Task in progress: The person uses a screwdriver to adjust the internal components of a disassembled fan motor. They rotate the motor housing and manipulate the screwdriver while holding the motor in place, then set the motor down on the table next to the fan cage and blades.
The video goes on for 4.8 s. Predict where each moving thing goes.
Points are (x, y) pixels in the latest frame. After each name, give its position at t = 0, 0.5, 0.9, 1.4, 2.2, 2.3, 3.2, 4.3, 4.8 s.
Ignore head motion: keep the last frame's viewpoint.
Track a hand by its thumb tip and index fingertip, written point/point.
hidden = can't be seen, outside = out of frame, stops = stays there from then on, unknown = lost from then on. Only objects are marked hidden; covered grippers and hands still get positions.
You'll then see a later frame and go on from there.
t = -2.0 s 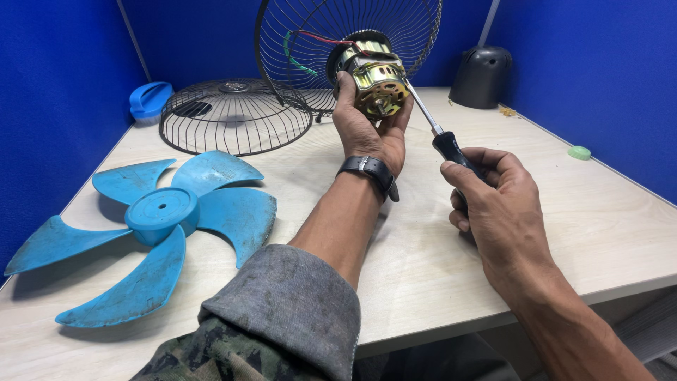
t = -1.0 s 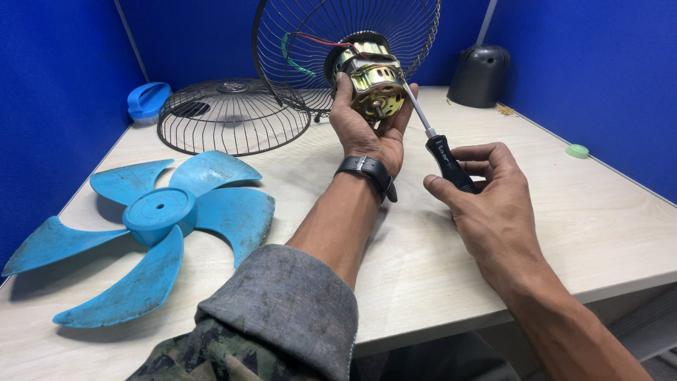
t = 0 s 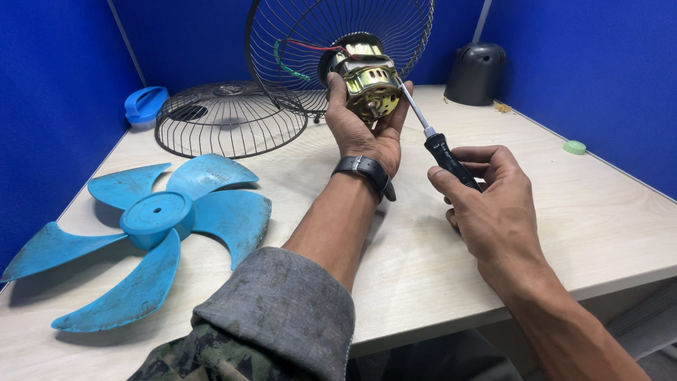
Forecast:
black-handled screwdriver: (435, 141) (435, 145) (435, 148) (465, 146) (428, 76) (426, 76) (447, 68) (454, 67) (460, 67)
left hand: (330, 77)/(362, 80) (382, 60)/(369, 62) (404, 88)/(370, 81) (400, 95)/(360, 93) (395, 103)/(355, 95) (394, 104)/(354, 97) (389, 88)/(381, 85) (394, 97)/(385, 92) (395, 97)/(383, 94)
right hand: (433, 172)/(453, 160) (432, 177)/(441, 165) (431, 177)/(437, 168) (467, 159)/(452, 161) (401, 100)/(403, 96) (399, 99)/(402, 93) (421, 94)/(421, 102) (414, 95)/(424, 91) (414, 92)/(428, 90)

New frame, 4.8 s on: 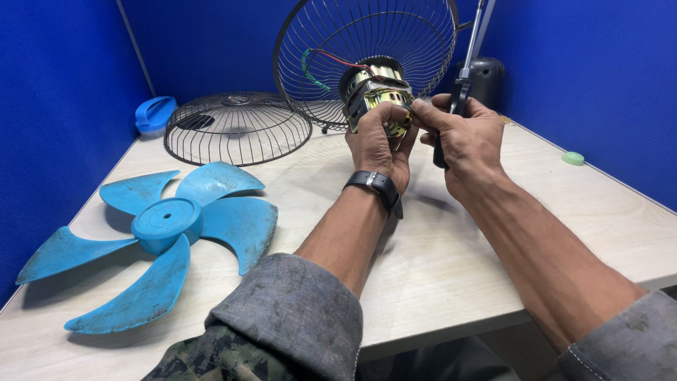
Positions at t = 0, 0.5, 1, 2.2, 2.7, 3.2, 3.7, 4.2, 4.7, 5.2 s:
fan motor with attached wire guard: (377, 90) (380, 89) (378, 91) (382, 89) (381, 90) (381, 91) (381, 90) (382, 92) (384, 88) (393, 89)
black-handled screwdriver: (463, 83) (468, 92) (465, 85) (468, 90) (471, 84) (461, 82) (464, 85) (462, 85) (475, 88) (480, 106)
left hand: (400, 110)/(388, 106) (403, 108)/(394, 105) (400, 111)/(391, 107) (398, 96)/(395, 99) (399, 95)/(396, 98) (399, 96)/(395, 97) (400, 95)/(393, 97) (402, 98)/(394, 98) (412, 107)/(372, 106) (421, 119)/(380, 99)
right hand: (419, 105)/(432, 104) (421, 101)/(436, 107) (417, 107)/(433, 102) (421, 106)/(435, 107) (417, 104)/(440, 105) (418, 102)/(438, 101) (420, 103)/(440, 105) (422, 104)/(440, 107) (421, 107)/(447, 103) (435, 115)/(457, 113)

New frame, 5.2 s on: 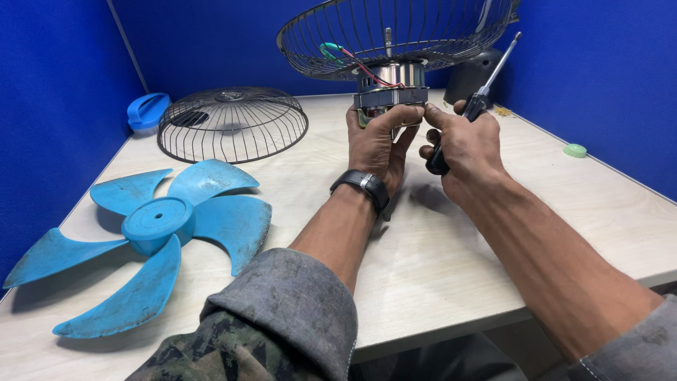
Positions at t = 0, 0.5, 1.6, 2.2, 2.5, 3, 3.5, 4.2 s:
fan motor with attached wire guard: (390, 85) (396, 88) (392, 90) (380, 93) (374, 96) (364, 99) (371, 101) (365, 97)
black-handled screwdriver: (478, 99) (484, 107) (481, 122) (470, 120) (471, 103) (457, 117) (464, 118) (446, 147)
left hand: (419, 114)/(378, 95) (416, 119)/(387, 96) (415, 118)/(409, 100) (404, 95)/(400, 104) (407, 102)/(373, 113) (401, 98)/(355, 110) (407, 104)/(361, 116) (401, 100)/(373, 101)
right hand: (433, 110)/(456, 107) (433, 110)/(451, 115) (438, 109)/(427, 108) (441, 106)/(443, 111) (429, 112)/(446, 112) (433, 110)/(444, 110) (452, 108)/(452, 114) (444, 164)/(446, 148)

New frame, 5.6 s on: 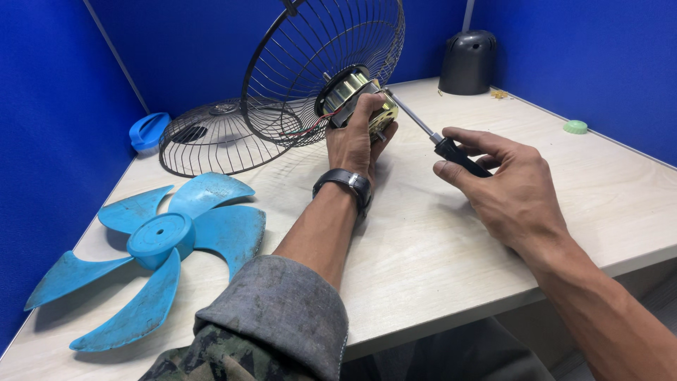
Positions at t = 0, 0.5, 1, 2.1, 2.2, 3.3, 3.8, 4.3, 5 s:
left hand: (382, 99)/(370, 98) (382, 99)/(371, 98) (382, 100)/(374, 99) (385, 99)/(375, 99) (386, 100)/(375, 100) (386, 99)/(374, 102) (386, 98)/(365, 108) (375, 75)/(358, 110) (360, 74)/(363, 100)
right hand: (437, 171)/(443, 142) (439, 176)/(442, 148) (436, 175)/(438, 148) (439, 170)/(442, 145) (441, 169)/(442, 147) (433, 176)/(459, 141) (447, 159)/(449, 154) (450, 160)/(451, 164) (436, 163)/(440, 156)

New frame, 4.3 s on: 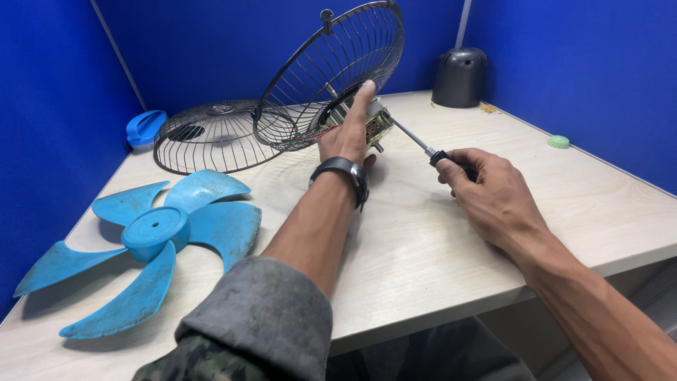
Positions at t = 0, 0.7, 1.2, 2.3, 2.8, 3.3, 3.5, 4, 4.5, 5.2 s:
fan motor with attached wire guard: (354, 113) (342, 108) (341, 108) (338, 107) (337, 107) (340, 104) (341, 100) (371, 93) (370, 98) (352, 106)
black-handled screwdriver: (437, 157) (426, 155) (425, 160) (421, 159) (420, 158) (421, 156) (421, 154) (440, 155) (441, 154) (431, 158)
left hand: (372, 86)/(354, 118) (357, 84)/(360, 109) (358, 87)/(359, 111) (347, 85)/(359, 106) (347, 85)/(357, 108) (352, 81)/(362, 103) (355, 77)/(364, 102) (385, 74)/(392, 95) (379, 79)/(388, 99) (363, 88)/(373, 106)
right hand: (441, 169)/(442, 173) (428, 172)/(431, 166) (423, 178)/(436, 165) (417, 180)/(434, 163) (418, 179)/(432, 163) (422, 172)/(428, 169) (420, 170)/(427, 163) (430, 178)/(453, 162) (440, 171)/(447, 167) (433, 172)/(440, 176)

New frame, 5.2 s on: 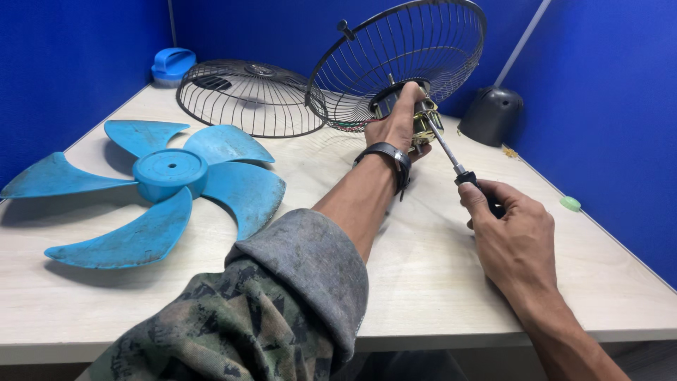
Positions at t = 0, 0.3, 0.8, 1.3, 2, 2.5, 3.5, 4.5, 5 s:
fan motor with attached wire guard: (401, 106) (399, 105) (391, 104) (387, 104) (390, 109) (386, 108) (392, 111) (397, 100) (396, 99)
black-handled screwdriver: (464, 178) (461, 177) (456, 177) (454, 177) (460, 181) (456, 180) (456, 185) (451, 174) (451, 171)
left hand: (420, 91)/(419, 112) (423, 91)/(418, 110) (418, 86)/(409, 105) (415, 86)/(401, 106) (413, 87)/(374, 111) (408, 90)/(380, 122) (412, 94)/(410, 112) (408, 81)/(415, 105) (403, 80)/(412, 103)
right hand: (464, 192)/(465, 198) (447, 200)/(472, 187) (454, 187)/(458, 195) (441, 186)/(460, 189) (449, 198)/(465, 194) (449, 199)/(467, 192) (441, 200)/(464, 185) (446, 182)/(448, 180) (449, 182)/(457, 169)

